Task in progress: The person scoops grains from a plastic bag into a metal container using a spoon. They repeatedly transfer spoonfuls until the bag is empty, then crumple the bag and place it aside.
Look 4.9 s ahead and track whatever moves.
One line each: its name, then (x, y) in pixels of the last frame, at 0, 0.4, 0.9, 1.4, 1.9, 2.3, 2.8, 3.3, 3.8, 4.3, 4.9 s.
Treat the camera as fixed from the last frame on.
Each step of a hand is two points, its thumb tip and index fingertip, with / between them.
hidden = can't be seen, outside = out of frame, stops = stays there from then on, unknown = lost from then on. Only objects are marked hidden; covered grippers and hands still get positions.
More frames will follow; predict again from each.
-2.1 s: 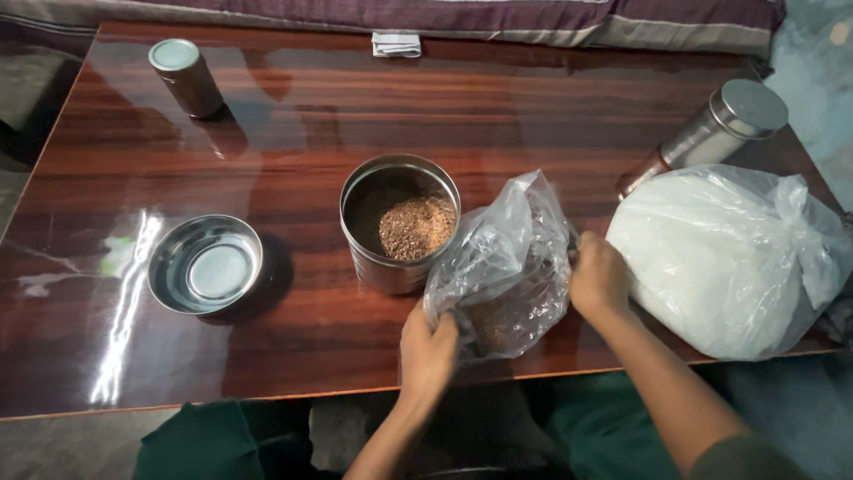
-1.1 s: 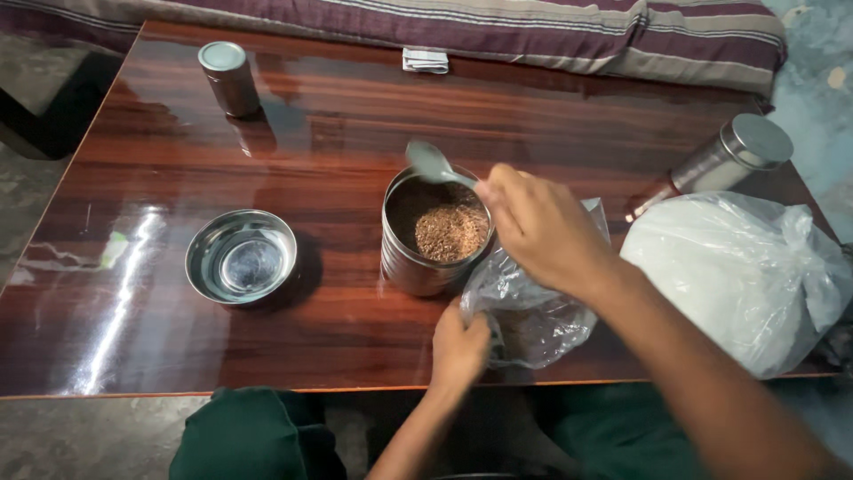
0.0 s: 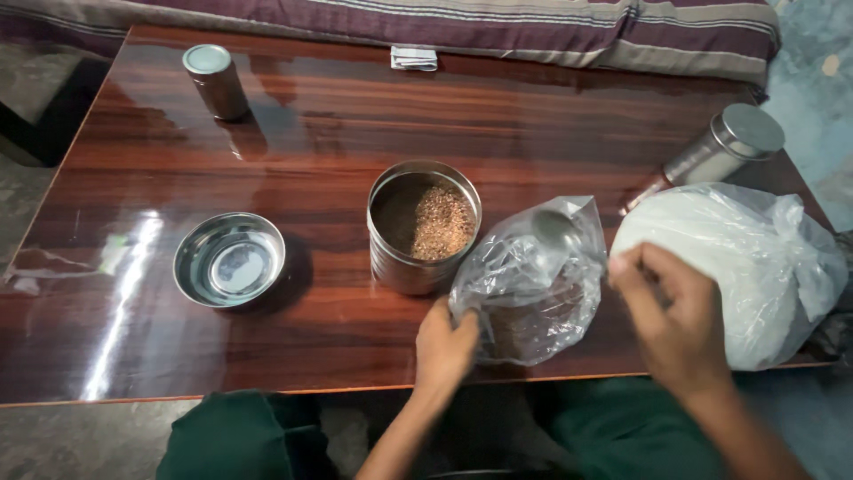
clear plastic bag: (528, 284) (534, 276) (544, 281) (539, 293) (527, 288) (538, 294) (532, 290) (548, 296) (550, 300) (546, 297) (539, 295)
metal spoon: (584, 249) (564, 338) (553, 340) (541, 359) (540, 357) (536, 364) (555, 334) (547, 356) (530, 361) (531, 364) (558, 352)
left hand: (471, 309)/(460, 299) (494, 339)/(447, 303) (492, 330)/(446, 278) (469, 321)/(458, 320) (485, 340)/(447, 313) (473, 330)/(454, 315) (491, 344)/(460, 322) (483, 324)/(474, 329) (488, 320)/(487, 323) (479, 315)/(474, 323) (474, 316)/(470, 321)
right hand: (616, 266)/(612, 286) (585, 351)/(590, 353) (573, 356)/(577, 356) (565, 370)/(567, 367) (565, 367)/(566, 361) (561, 374)/(562, 368) (585, 353)/(584, 344) (553, 373)/(554, 375) (539, 383)/(531, 392) (546, 379)/(532, 396) (588, 370)/(571, 392)

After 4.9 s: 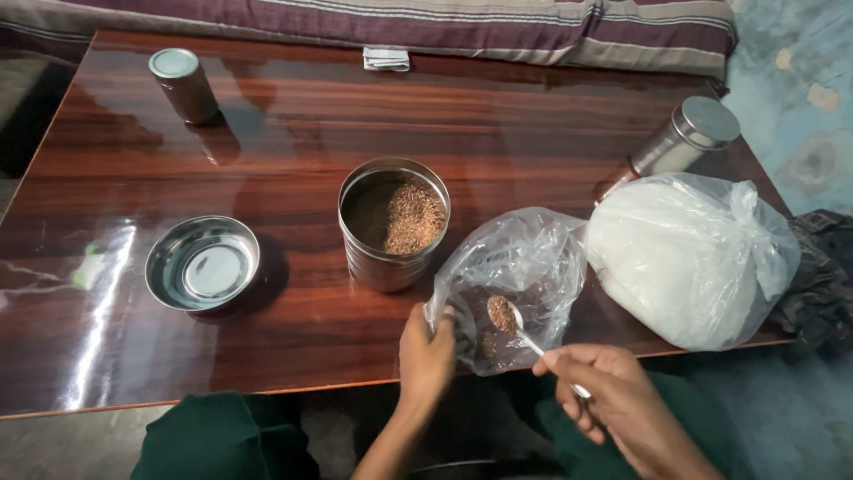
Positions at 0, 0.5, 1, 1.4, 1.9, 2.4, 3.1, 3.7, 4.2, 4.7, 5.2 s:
clear plastic bag: (510, 287) (507, 291) (499, 312) (486, 306) (508, 287) (510, 288) (494, 279) (512, 290) (505, 294) (507, 301) (509, 311)
metal spoon: (528, 340) (513, 258) (444, 202) (436, 204) (515, 271) (611, 276) (548, 292) (594, 272) (582, 298) (549, 326) (513, 356)
left hand: (447, 309)/(445, 315) (446, 307)/(445, 312) (446, 306)/(442, 312) (445, 304)/(442, 309) (445, 308)/(442, 311) (445, 314)/(440, 312) (449, 333)/(431, 300) (446, 323)/(452, 314) (472, 339)/(415, 289) (458, 347)/(427, 306) (452, 351)/(438, 326)
right hand: (556, 356)/(541, 378) (557, 272)/(536, 294) (464, 216)/(450, 234) (450, 231)/(449, 230) (539, 293)/(529, 294) (556, 306)/(579, 305) (523, 328)/(538, 323) (539, 329)/(558, 296) (538, 343)/(563, 316) (561, 324)/(567, 333) (524, 376)/(533, 380)

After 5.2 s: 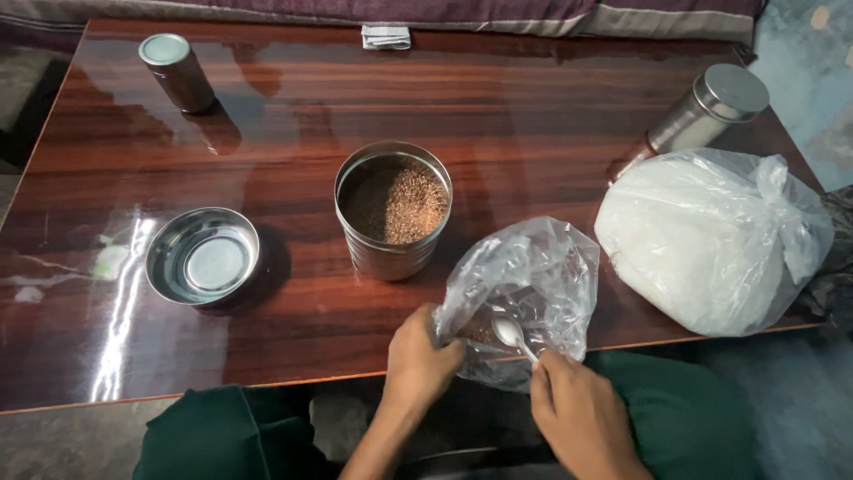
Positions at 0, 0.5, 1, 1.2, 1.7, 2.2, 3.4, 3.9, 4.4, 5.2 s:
clear plastic bag: (520, 300) (521, 293) (526, 293) (535, 293) (522, 292) (516, 288) (504, 306) (507, 295) (525, 301) (516, 285)
metal spoon: (524, 348) (513, 349) (508, 343) (508, 345) (510, 347) (526, 342) (440, 214) (496, 222) (618, 247) (637, 236)
left hand: (460, 343)/(445, 316) (454, 310)/(444, 306) (464, 303)/(472, 304) (486, 313)/(485, 310) (460, 301)/(460, 304) (449, 304)/(448, 305) (450, 300)/(448, 299) (451, 295)/(444, 293) (449, 311)/(460, 297) (453, 317)/(441, 294)
right hand: (536, 368)/(546, 373) (520, 371)/(531, 379) (511, 365)/(522, 380) (515, 366)/(524, 374) (514, 361)/(517, 384) (537, 359)/(538, 381) (453, 236)/(468, 251) (526, 249)/(522, 263) (558, 296)/(589, 288) (610, 269)/(612, 271)

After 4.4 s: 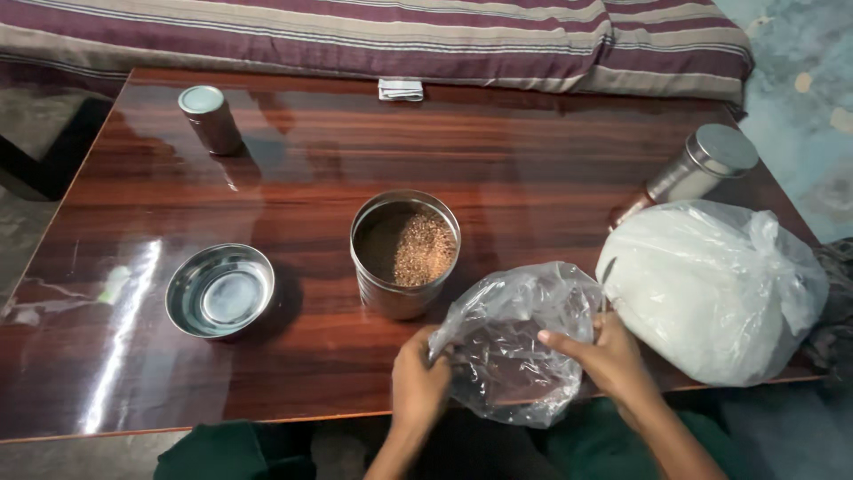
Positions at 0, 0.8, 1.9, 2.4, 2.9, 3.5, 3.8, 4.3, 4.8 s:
clear plastic bag: (517, 341) (508, 326) (536, 327) (523, 321) (534, 321) (521, 315) (512, 312) (512, 325) (514, 322)
metal spoon: (604, 291) (620, 281) (521, 386) (521, 378) (535, 357) (540, 375) (547, 369) (541, 382) (530, 381)
left hand: (446, 350)/(455, 337) (449, 355)/(438, 333) (510, 327)/(477, 262) (480, 316)/(477, 293) (472, 335)/(478, 288) (489, 333)/(455, 300) (474, 376)/(439, 333) (465, 390)/(472, 354) (470, 386)/(470, 359)
right hand: (549, 336)/(579, 329) (596, 312)/(598, 314) (545, 406)/(540, 396) (544, 389)/(545, 385) (548, 379)/(551, 372) (555, 388)/(559, 391) (560, 386)/(563, 384) (550, 399)/(553, 397) (539, 401)/(538, 395)

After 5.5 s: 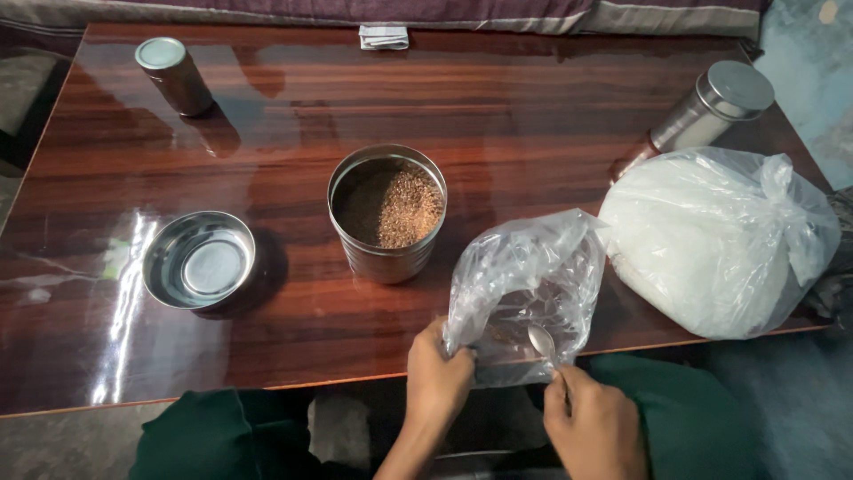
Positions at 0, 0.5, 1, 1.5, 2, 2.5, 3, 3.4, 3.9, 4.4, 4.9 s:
clear plastic bag: (524, 296) (509, 283) (512, 287) (512, 286) (528, 284) (533, 282) (503, 280) (495, 287) (494, 292) (482, 293) (497, 290)
metal spoon: (550, 357) (550, 344) (540, 330) (544, 347) (537, 349) (531, 349) (523, 346) (563, 327) (519, 235) (441, 213) (522, 266)
left hand: (465, 351)/(466, 324) (465, 350)/(460, 319) (467, 353)/(459, 320) (466, 349)/(463, 319) (477, 335)/(476, 315) (493, 324)/(500, 311) (454, 324)/(463, 312) (443, 331)/(445, 320) (447, 333)/(450, 321) stops
right hand: (553, 378)/(556, 374) (553, 358)/(559, 365) (545, 351)/(548, 353) (548, 366)/(553, 370) (537, 368)/(542, 378) (531, 367)/(529, 390) (532, 361)/(515, 372) (581, 347)/(556, 358) (553, 254)/(520, 274) (449, 239)/(450, 238) (532, 291)/(519, 300)

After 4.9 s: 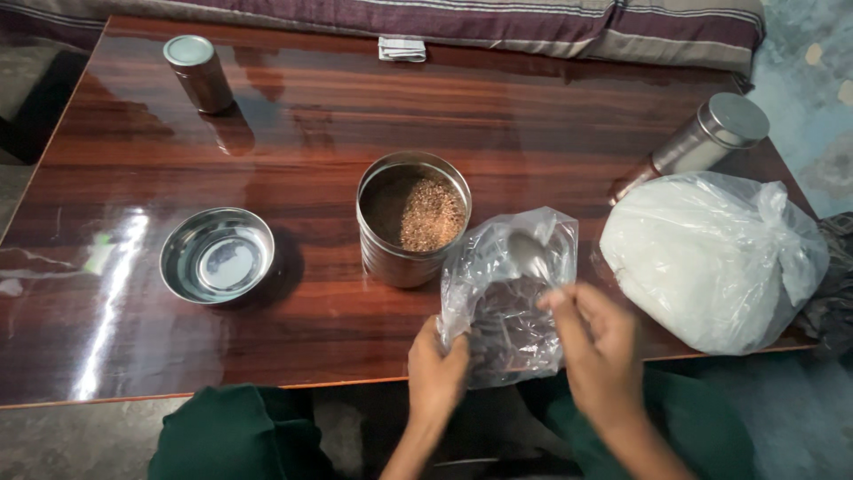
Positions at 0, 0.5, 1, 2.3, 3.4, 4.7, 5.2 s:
clear plastic bag: (508, 296) (512, 297) (521, 288) (503, 298) (515, 293) (528, 310) (515, 313)
metal spoon: (541, 272) (553, 342) (555, 344) (566, 336) (601, 216) (633, 244) (633, 244)
left hand: (459, 336)/(463, 326) (463, 339)/(466, 333) (482, 322)/(490, 317) (460, 321)/(468, 322) (471, 326)/(458, 312) (462, 317)/(458, 276) (448, 305)/(446, 294)
right hand: (551, 296)/(536, 304) (550, 359)/(554, 362) (546, 359)/(546, 361) (568, 353)/(545, 364) (596, 234)/(575, 241) (592, 272)/(597, 271) (567, 297)/(579, 225)

